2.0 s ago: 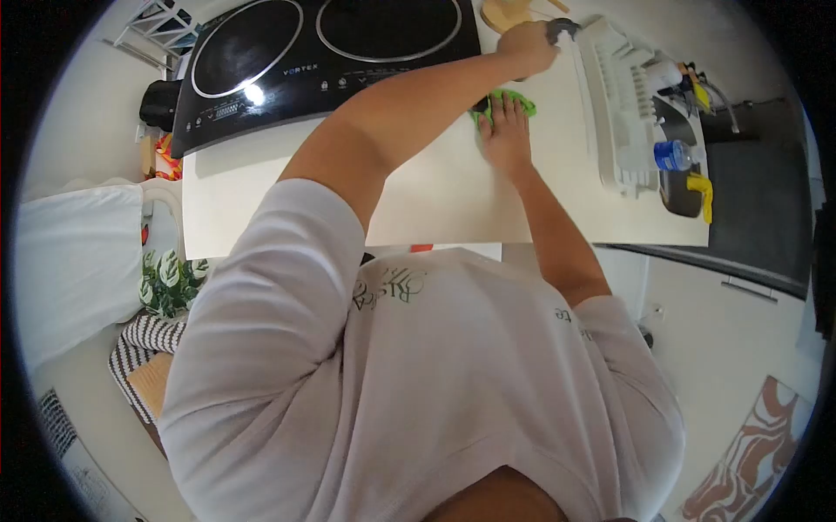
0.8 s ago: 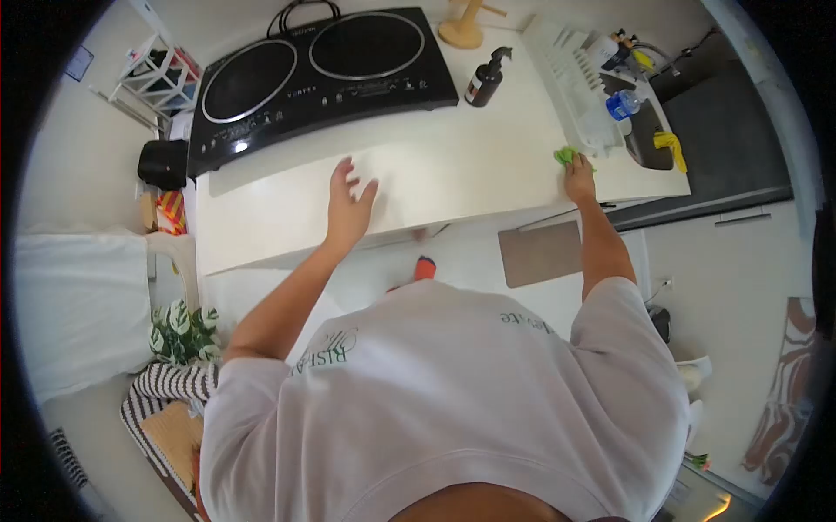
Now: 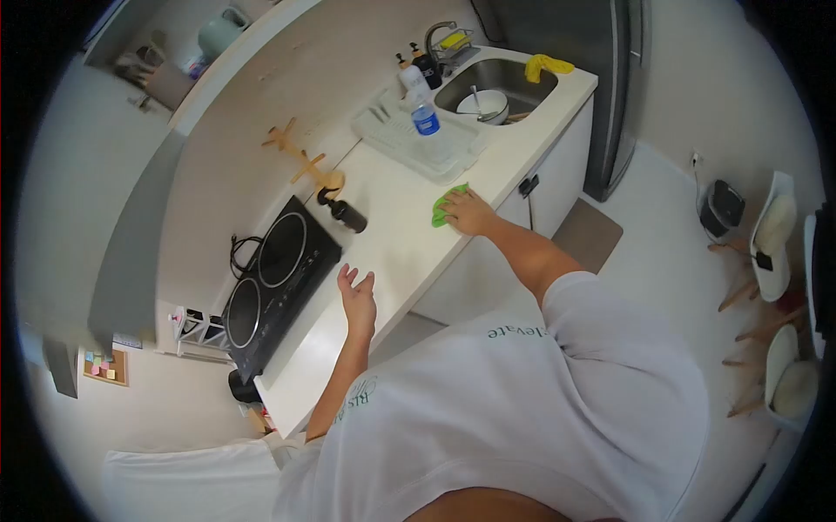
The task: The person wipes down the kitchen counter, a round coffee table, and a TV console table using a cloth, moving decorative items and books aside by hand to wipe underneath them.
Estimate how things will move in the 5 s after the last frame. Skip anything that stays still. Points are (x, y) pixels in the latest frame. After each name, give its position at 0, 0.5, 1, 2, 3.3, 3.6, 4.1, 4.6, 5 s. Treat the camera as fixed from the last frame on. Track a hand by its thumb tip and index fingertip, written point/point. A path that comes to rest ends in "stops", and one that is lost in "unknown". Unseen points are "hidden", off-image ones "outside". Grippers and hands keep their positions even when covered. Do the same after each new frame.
green cleaning cloth: (448, 205) (532, 120) (543, 84) hidden (507, 94) (555, 189) (610, 427) (548, 480) (528, 511)
left hand: (372, 273)/(347, 266) (467, 214)/(442, 209) (510, 137)/(507, 141) (508, 108)/(494, 114) (542, 132)/(538, 137) (603, 234)/(594, 241) (637, 460)/(632, 458) (580, 493)/(584, 494) (575, 506)/(573, 506)
right hand: (448, 218)/(442, 206) (532, 128)/(527, 118) (548, 82)/(545, 77) (498, 92)/(499, 106) (497, 96)/(490, 91) (554, 184)/(537, 195) (581, 420)/(573, 426) (505, 475)/(507, 479) (498, 502)/(504, 503)

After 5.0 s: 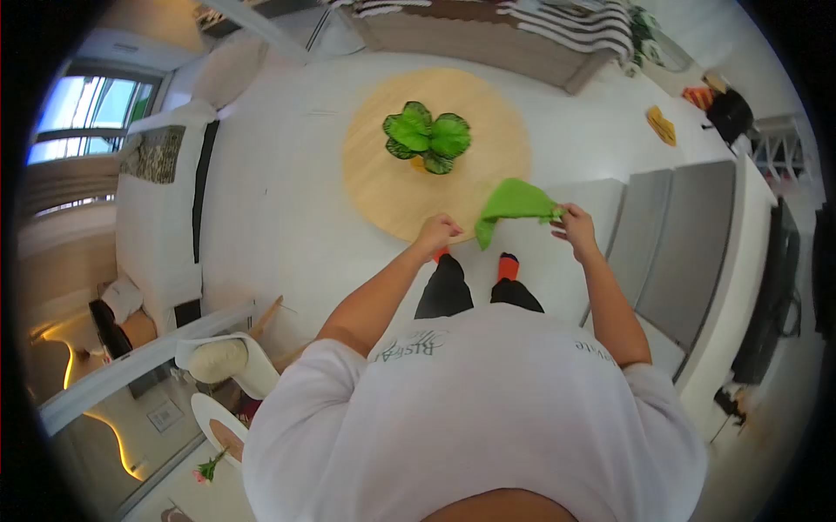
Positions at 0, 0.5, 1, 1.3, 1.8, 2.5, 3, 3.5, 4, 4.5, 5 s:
green cleaning cloth: (515, 206) (496, 146) (491, 118) (471, 99) (353, 140) (485, 128) (353, 173) (359, 171) (371, 147) (415, 124) (461, 104)
left hand: (456, 229)/(457, 228) (431, 178)/(415, 169) unknown
right hand: (562, 210)/(552, 209) (514, 117)/(513, 125) (480, 139)/(486, 123) (464, 104)/(471, 90) (351, 148)/(343, 137) (482, 138)/(485, 121) (365, 188)/(355, 179) (370, 191)/(364, 177) (374, 172)/(376, 152) (404, 203)/(399, 193) (470, 120)/(464, 104)

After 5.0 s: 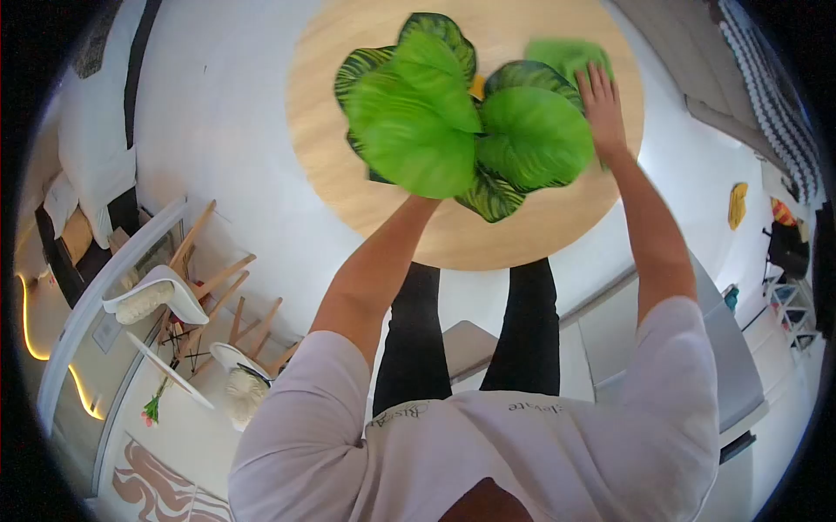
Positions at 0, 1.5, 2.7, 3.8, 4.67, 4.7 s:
green cleaning cloth: (570, 63) (328, 345) hidden hidden hidden hidden
right hand: (569, 102)/(577, 69) (335, 361)/(331, 329) unknown

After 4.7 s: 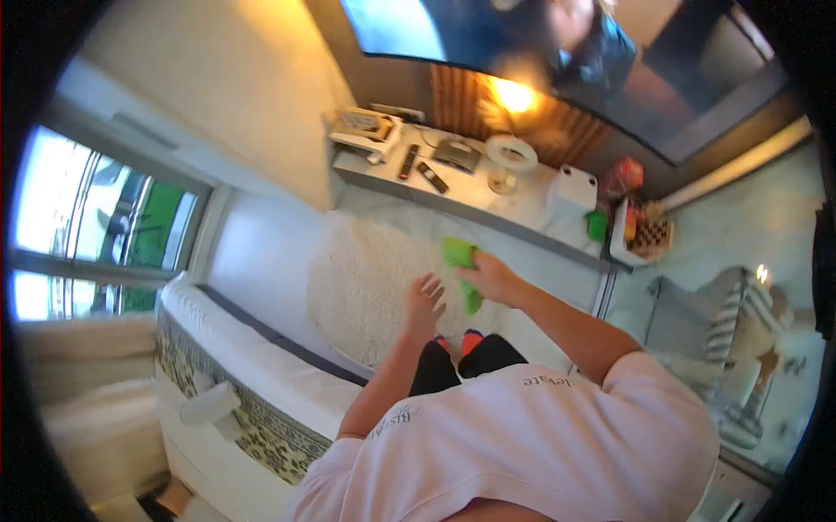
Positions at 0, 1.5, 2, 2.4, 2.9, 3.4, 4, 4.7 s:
green cleaning cloth: (462, 270) (514, 216) (506, 231) (506, 226) (587, 251) (593, 216) (588, 233) (534, 219)
green crocodile toy: (596, 224) (595, 220) (608, 200) (581, 183) (581, 189) (581, 189) (585, 192) (591, 195)
left hand: (416, 279)/(433, 275) (534, 188)/(545, 201) (516, 204)/(531, 219) (515, 204)/(530, 218) (560, 236)/(557, 229) (558, 184)/(550, 180) (582, 212)/(590, 173) (588, 212)/(596, 182)
right hand: (456, 278)/(458, 274) (586, 226)/(611, 223) (597, 206)/(622, 206) (577, 190)/(603, 188) (597, 250)/(595, 243) (588, 213)/(598, 209) (583, 224)/(595, 223) (560, 222)/(566, 219)

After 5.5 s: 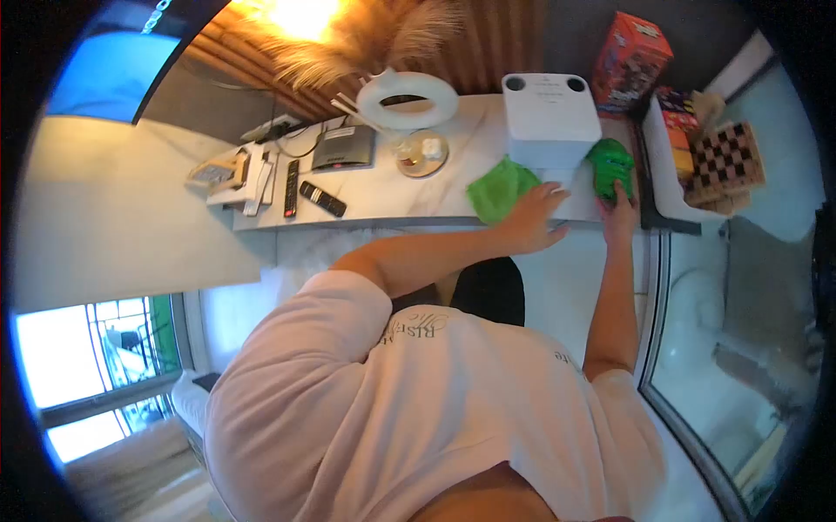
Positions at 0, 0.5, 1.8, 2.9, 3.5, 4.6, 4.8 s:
green cleaning cloth: (502, 191) (502, 191) (502, 191) (502, 191) (502, 191) (484, 166) (452, 198)
bunch of white diffuser reeds: (355, 114) (355, 114) (307, 141) (388, 90) (389, 111) (392, 118) (392, 118)
left hand: (563, 230)/(563, 192) (415, 176)/(381, 157) (329, 150)/(334, 143) (390, 155)/(382, 141) (389, 145)/(385, 136) (411, 181)/(377, 150) (399, 181)/(375, 155)
right hand: (617, 181)/(628, 187) (541, 197)/(563, 182) (431, 174)/(433, 183) (369, 105)/(378, 100) (378, 129)/(384, 119) (452, 181)/(456, 158) (419, 216)/(420, 192)

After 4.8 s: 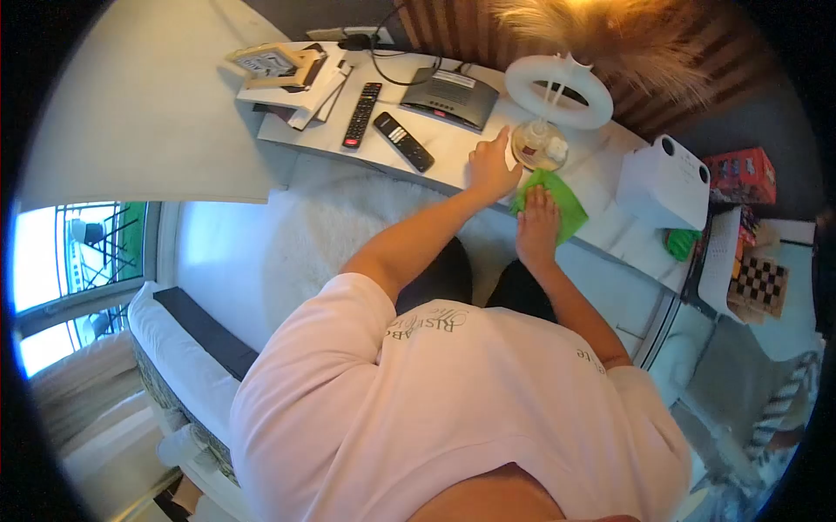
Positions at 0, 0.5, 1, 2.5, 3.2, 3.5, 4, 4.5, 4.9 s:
green cleaning cloth: (550, 204) (478, 176) hidden (456, 151) (455, 163) stops
black remote with white buttons: (404, 141) (400, 142) (353, 110) (351, 108) (357, 181) (342, 177) (540, 260) (598, 207) (571, 228)
long black remote with red button: (362, 115) (362, 115) (358, 95) (364, 95) (352, 118) (352, 118) (355, 114) (355, 117) (438, 186)
left hand: (518, 168)/(503, 128) (422, 139)/(374, 130) (354, 134)/(338, 123) (353, 129)/(339, 115) (342, 182)/(340, 155) (319, 191)/(303, 165) (355, 153)/(336, 117) (347, 143)/(345, 139) (410, 231)/(413, 198)
right hand: (522, 212)/(532, 188) (453, 197)/(456, 166) unknown

